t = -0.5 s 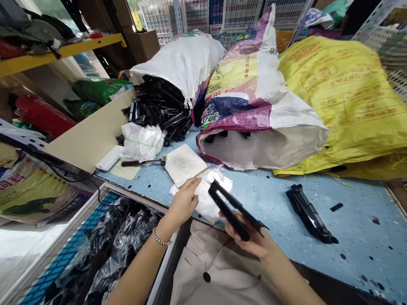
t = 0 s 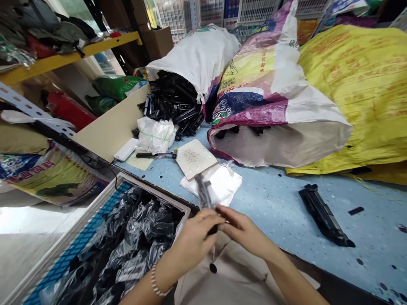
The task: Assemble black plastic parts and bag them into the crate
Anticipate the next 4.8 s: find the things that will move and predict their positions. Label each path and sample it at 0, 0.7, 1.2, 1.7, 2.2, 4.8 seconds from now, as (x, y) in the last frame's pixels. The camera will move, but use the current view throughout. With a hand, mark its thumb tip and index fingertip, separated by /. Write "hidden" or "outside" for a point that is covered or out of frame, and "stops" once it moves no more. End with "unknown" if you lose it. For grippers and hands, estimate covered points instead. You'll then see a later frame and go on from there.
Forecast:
black plastic assembly: (324, 216) (300, 207) (287, 203) (272, 200) (251, 202) hidden
left hand: (210, 236)/(225, 224) (196, 205)/(195, 210) (222, 188)/(219, 192) (223, 190)/(222, 193) (205, 182)/(214, 181) (235, 150)/(235, 143)

